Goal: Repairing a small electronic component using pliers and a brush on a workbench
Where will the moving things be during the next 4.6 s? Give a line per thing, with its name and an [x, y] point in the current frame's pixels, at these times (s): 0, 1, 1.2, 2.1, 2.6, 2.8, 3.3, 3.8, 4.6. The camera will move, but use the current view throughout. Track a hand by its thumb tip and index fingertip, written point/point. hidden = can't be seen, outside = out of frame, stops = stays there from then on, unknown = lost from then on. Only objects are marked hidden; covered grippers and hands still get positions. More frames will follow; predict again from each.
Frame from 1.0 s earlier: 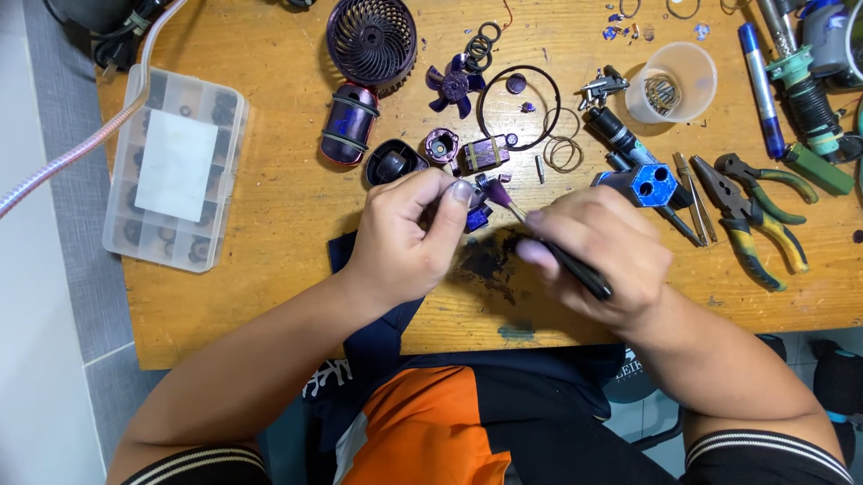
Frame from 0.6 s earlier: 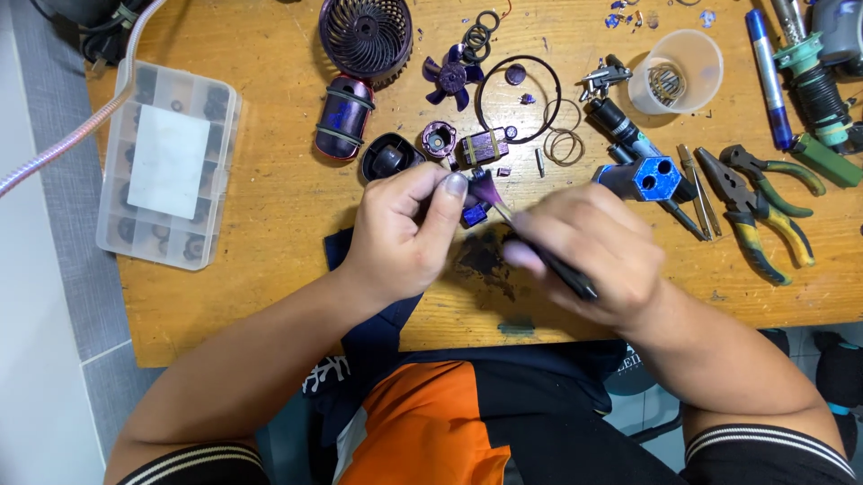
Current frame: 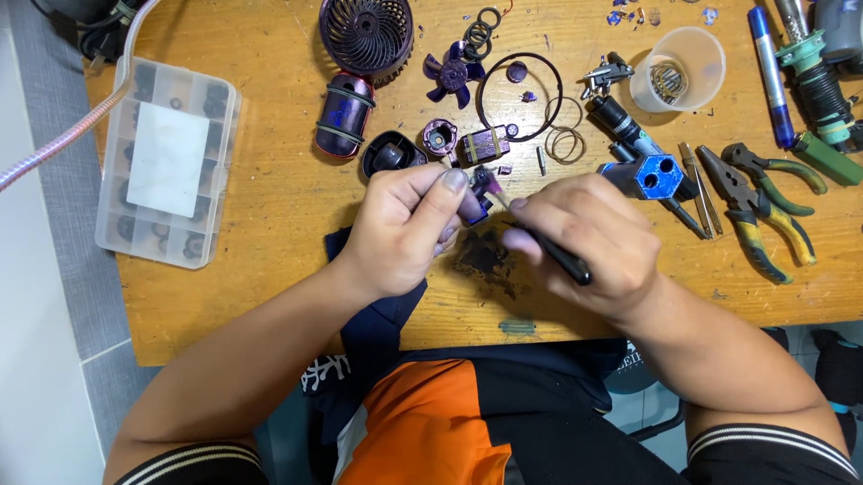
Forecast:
black-handled brush with purple bristles: [533, 232] [595, 214] [588, 197] [573, 216] [578, 209] [555, 213] [559, 215] [568, 174] [575, 194]
small motor rotor with metal shaft: [467, 186] [489, 190] [494, 185] [487, 187] [489, 188] [482, 190] [489, 200] [501, 252] [506, 245]
small blue motor casing: [476, 212] [476, 212] [476, 212] [476, 212] [476, 212] [476, 212] [476, 212] [476, 212] [463, 199]
left hand: [454, 176]/[473, 219] [474, 198]/[479, 198] [475, 196]/[480, 195] [469, 194]/[478, 186] [477, 195]/[492, 176] [473, 192]/[494, 162] [489, 214]/[486, 156] [484, 272]/[468, 267] [469, 215]/[468, 191]
right hand: [518, 250]/[512, 219] [577, 214]/[571, 188] [571, 205]/[567, 191] [573, 212]/[555, 197] [560, 212]/[549, 193] [546, 220]/[537, 199] [549, 216]/[540, 208] [551, 193]/[535, 194] [556, 200]/[550, 171]

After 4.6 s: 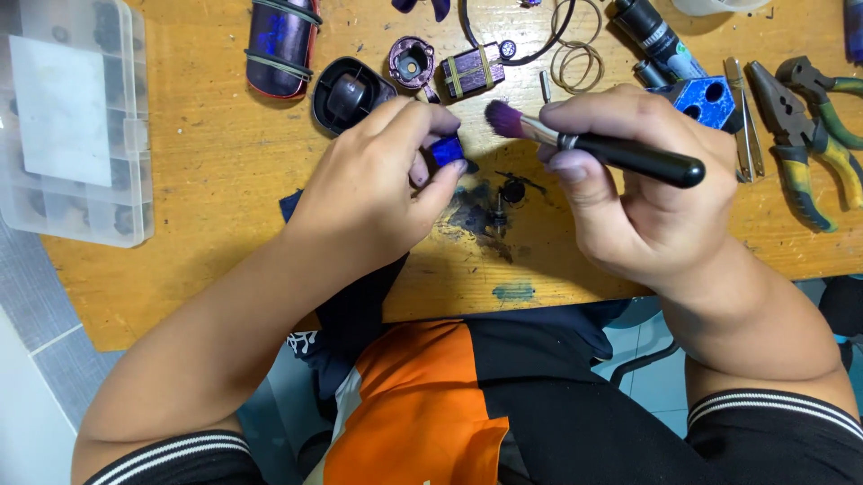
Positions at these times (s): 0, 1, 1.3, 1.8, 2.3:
black-handled brush with purple bristles: [591, 144] [594, 93] [540, 105] [618, 150] [581, 170]
small blue motor casing: [445, 151] [479, 156] [452, 132] [446, 117] [469, 138]
left hand: [454, 170]/[452, 138] [474, 172]/[482, 129] [458, 158]/[462, 93] [458, 150]/[472, 77] [462, 154]/[483, 99]
right hand: [565, 154]/[558, 112] [503, 181]/[548, 145] [514, 169]/[500, 150] [622, 180]/[587, 113] [552, 184]/[530, 145]

